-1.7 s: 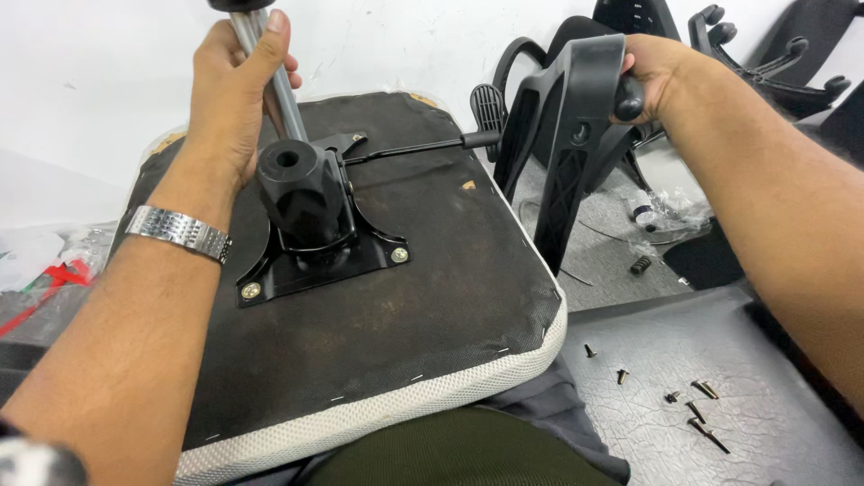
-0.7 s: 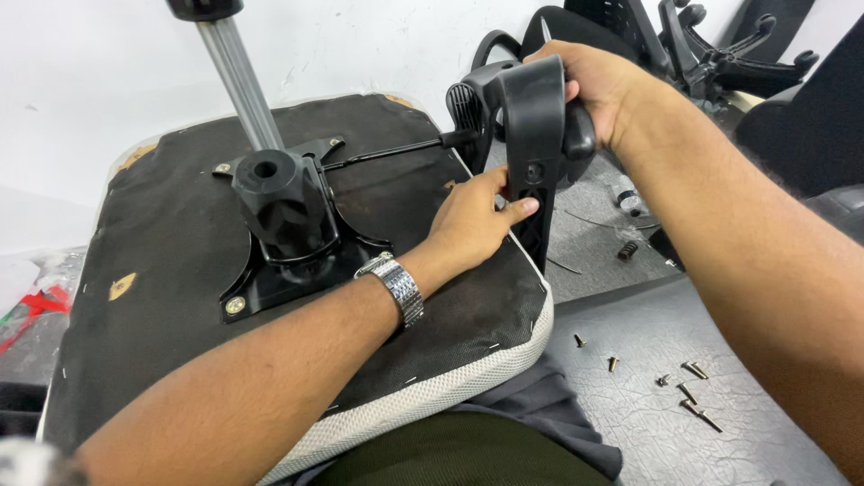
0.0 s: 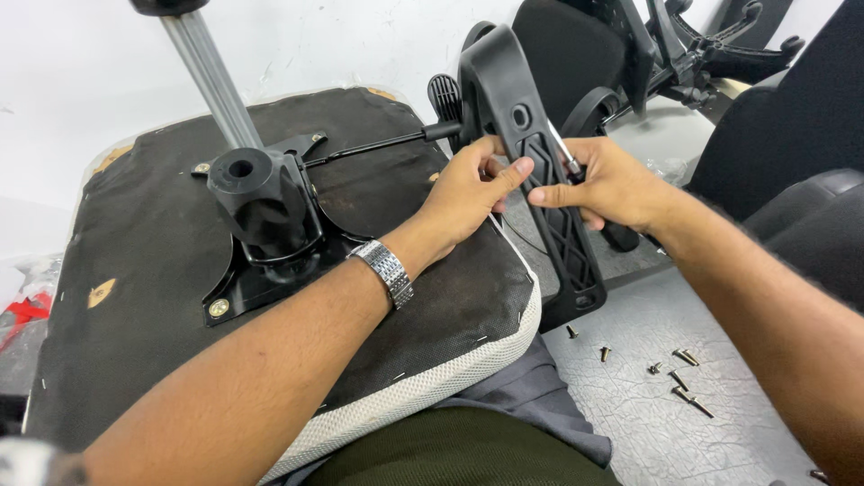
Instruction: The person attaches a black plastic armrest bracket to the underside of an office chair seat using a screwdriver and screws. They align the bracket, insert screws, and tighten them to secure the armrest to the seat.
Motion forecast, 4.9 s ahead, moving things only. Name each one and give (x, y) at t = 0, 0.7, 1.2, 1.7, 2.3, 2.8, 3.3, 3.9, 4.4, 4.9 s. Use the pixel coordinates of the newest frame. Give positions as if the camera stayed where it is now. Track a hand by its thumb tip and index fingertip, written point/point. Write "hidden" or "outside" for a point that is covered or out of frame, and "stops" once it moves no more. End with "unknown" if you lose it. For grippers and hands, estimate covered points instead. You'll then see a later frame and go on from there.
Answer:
black plastic armrest: (547, 196) (562, 174) (620, 146) (636, 143) (629, 81) (582, 156) (528, 210) (518, 207) (519, 203) (551, 196)
black-handled screwdriver: (591, 192) (559, 99) (656, 86) (624, 94) (632, 146) (632, 117) (570, 190) (563, 193) (564, 196) (588, 177)
left hand: (526, 166)/(519, 169) (514, 182)/(528, 184) (485, 157)/(497, 155) (538, 161)/(530, 158) (583, 143)/(570, 172) (532, 168)/(535, 194) (432, 209)/(424, 192) (471, 372)/(464, 251) (478, 365)/(470, 243) (477, 365)/(469, 250)
right hand: (535, 197)/(535, 188) (532, 111)/(539, 135) (600, 91)/(607, 107) (607, 130)/(595, 104) (602, 78)/(608, 107) (583, 127)/(571, 140) (525, 210)/(506, 204) (522, 209)/(502, 197) (528, 211)/(507, 194) (553, 195)/(533, 179)

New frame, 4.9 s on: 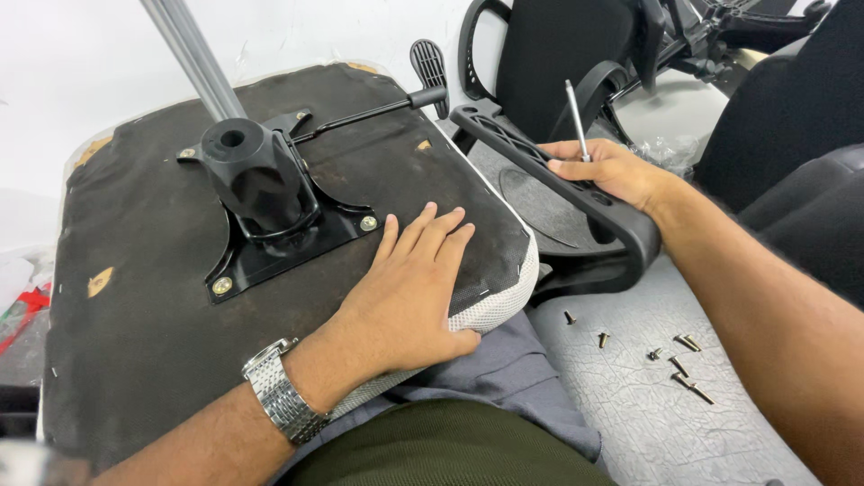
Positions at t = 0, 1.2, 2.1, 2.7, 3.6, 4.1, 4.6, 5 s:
black plastic armrest: (547, 173) (456, 119) (440, 119) (510, 132) (666, 72) outside outside (696, 13)
black-handled screwdriver: (585, 151) (467, 81) (451, 74) (513, 91) (746, 26) (698, 54) (624, 96) (641, 152)
left hand: (472, 341)/(462, 227) (470, 341)/(468, 233) (471, 345)/(467, 235) (494, 304)/(477, 236) (501, 100)/(499, 109) outside outside (454, 246)/(460, 231)
right hand: (549, 171)/(529, 157) (446, 103)/(439, 87) (440, 92)/(432, 100) (488, 104)/(494, 128) (711, 108)/(727, 49) (688, 90)/(714, 26) outside outside

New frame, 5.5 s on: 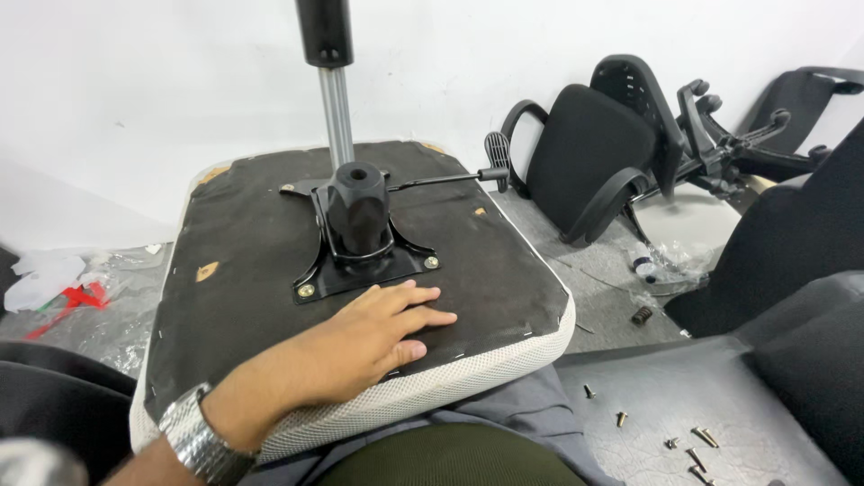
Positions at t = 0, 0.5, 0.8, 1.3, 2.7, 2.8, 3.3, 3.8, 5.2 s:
black plastic armrest: outside outside outside outside (192, 214) (200, 214) (221, 212) stops
black-handled screwdriver: hidden hidden hidden (31, 178) (273, 189) (276, 187) (276, 194) (257, 179) (258, 192)
left hand: (425, 350)/(452, 318) (404, 345)/(431, 318) (385, 349)/(408, 327) (363, 359)/(382, 332) (204, 231)/(178, 240) (217, 229)/(188, 245) (232, 235)/(183, 234) (228, 226)/(209, 192) (236, 276)/(198, 219)

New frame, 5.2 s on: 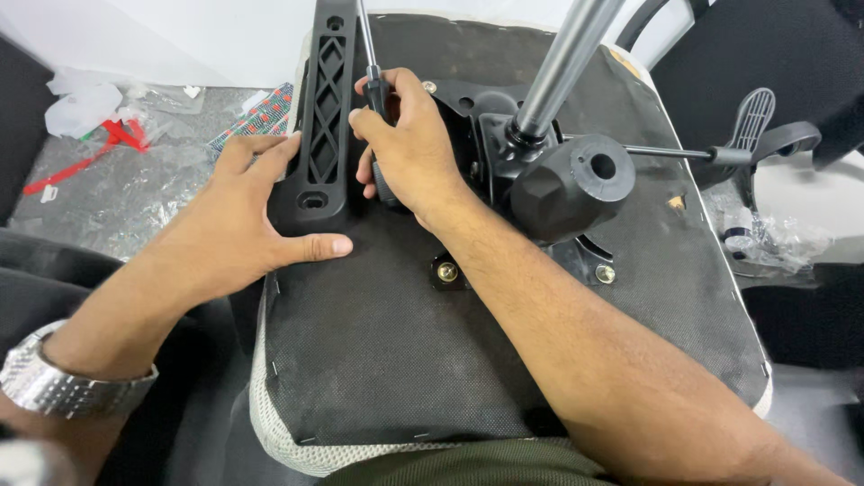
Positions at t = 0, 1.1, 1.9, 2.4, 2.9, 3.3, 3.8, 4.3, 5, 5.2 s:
black plastic armrest: (324, 121) (339, 116) (361, 83) (353, 128) stops
black-handled screwdriver: (378, 108) (374, 106) (400, 108) (407, 173) stops
left hand: (342, 241)/(292, 133) (340, 221)/(301, 136) (398, 182)/(415, 136) (465, 207)/(440, 155) (694, 273)/(727, 254) outside (832, 402)/(836, 388) stops
right hand: (357, 114)/(363, 91) (365, 120)/(359, 93) (391, 195)/(423, 130) (610, 303)/(615, 271) (675, 292)/(664, 270) (766, 342)/(793, 335) (779, 467)/(782, 458) outside outside outside/(757, 485)

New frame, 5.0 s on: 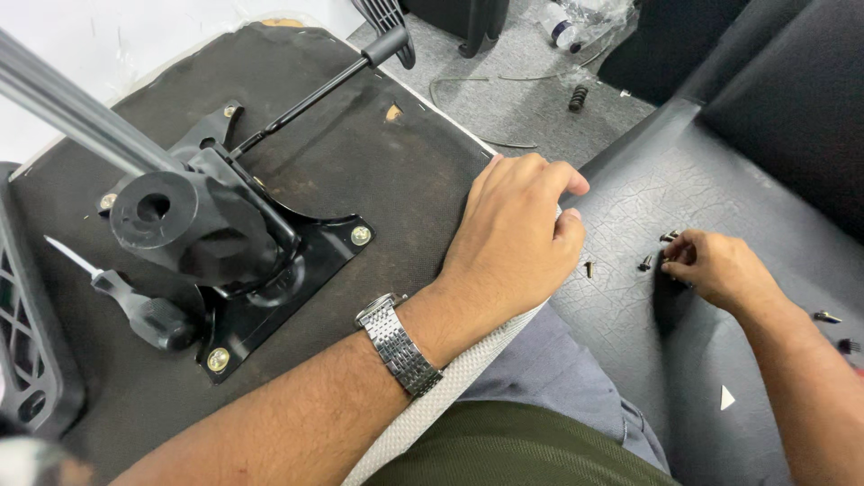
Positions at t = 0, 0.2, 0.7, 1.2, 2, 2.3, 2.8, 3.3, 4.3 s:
metal screw: (671, 259) (670, 256) (561, 220) (276, 123) (380, 162) (467, 194) (478, 198) (458, 219) hidden
left hand: (572, 217)/(577, 191) (571, 217)/(576, 191) (476, 148)/(461, 114) (304, 100)/(305, 100) (393, 179)/(382, 140) (466, 207)/(471, 170) (477, 212)/(481, 179) (463, 233)/(468, 197) outside
right hand: (668, 268)/(674, 257) (667, 264)/(672, 255) (525, 26)/(521, 11) (291, 83)/(291, 69) (473, 127)/(468, 116) (658, 232)/(654, 216) (663, 251)/(661, 238) (656, 234)/(655, 225) (95, 245)/(90, 238)

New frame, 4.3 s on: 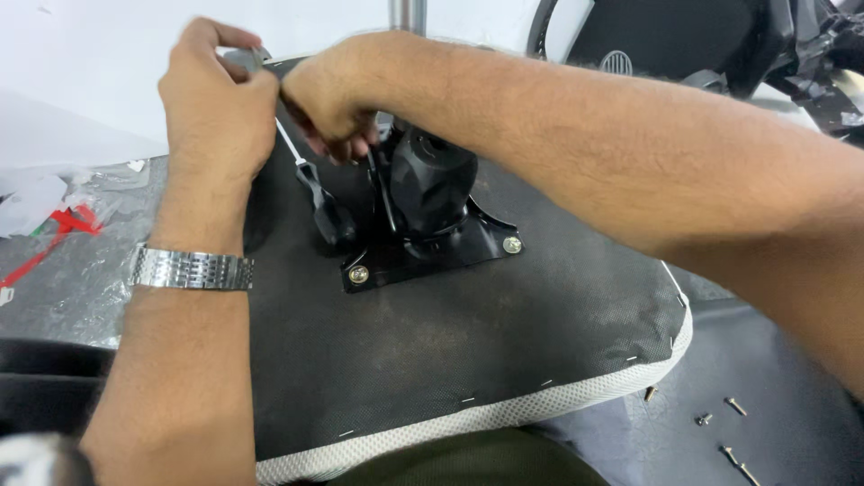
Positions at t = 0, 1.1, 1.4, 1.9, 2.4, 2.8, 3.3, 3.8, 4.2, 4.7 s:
black plastic armrest: (246, 65) (246, 65) (246, 65) (246, 65) (246, 65) (246, 65) (246, 65) (221, 204) (230, 217) (231, 236)
black-handled screwdriver: (319, 198) (325, 200) (287, 195) (203, 115) (110, 124) (174, 86) (166, 123) (174, 142) (185, 167) (192, 206)
metal screw: hidden (170, 137) (141, 152) (177, 170) (208, 185) (194, 168) (142, 172) (171, 193) (194, 208) (215, 235)
left hand: (254, 75)/(247, 47) (172, 149)/(173, 123) (139, 143)/(137, 134) (176, 154)/(162, 143) (207, 181)/(203, 180) (199, 179)/(187, 158) (174, 185)/(122, 167) (216, 247)/(195, 228) (227, 254)/(194, 222) (226, 262)/(186, 225)
right hand: (342, 158)/(341, 152) (358, 210)/(312, 222) (309, 209)/(256, 202) (206, 151)/(193, 113) (110, 171)/(96, 134) (147, 138)/(176, 125) (162, 180)/(170, 173) (184, 193)/(181, 179) (200, 211)/(192, 194) (215, 237)/(202, 216)

